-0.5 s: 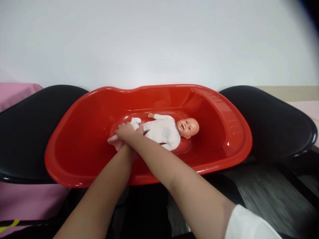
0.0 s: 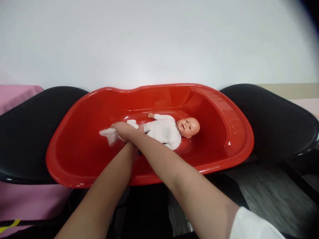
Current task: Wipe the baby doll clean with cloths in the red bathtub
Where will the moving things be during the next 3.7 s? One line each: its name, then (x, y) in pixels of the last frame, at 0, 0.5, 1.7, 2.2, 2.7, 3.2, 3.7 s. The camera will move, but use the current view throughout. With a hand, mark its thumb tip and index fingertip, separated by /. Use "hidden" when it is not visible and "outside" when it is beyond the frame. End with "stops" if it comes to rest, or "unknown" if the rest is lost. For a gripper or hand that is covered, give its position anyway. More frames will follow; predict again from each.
baby doll in white: hidden (161, 133) (159, 139) (163, 140) stops
pale pink washcloth: (143, 117) (159, 103) (151, 116) (156, 116) (155, 114) (153, 117) (146, 122)

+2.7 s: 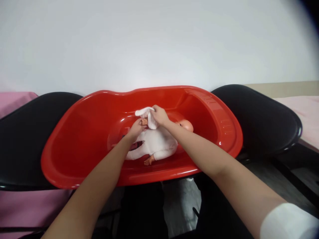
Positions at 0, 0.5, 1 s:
pale pink washcloth: (149, 116) (147, 119) (141, 124)
right hand: (151, 110)/(151, 112) (145, 109)/(144, 116) (145, 126)/(143, 125)

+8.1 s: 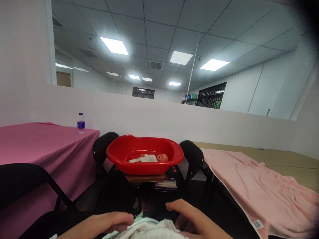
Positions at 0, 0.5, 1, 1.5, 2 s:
white cloth with yellow and gray print: hidden hidden (145, 200) (143, 207) (151, 158)

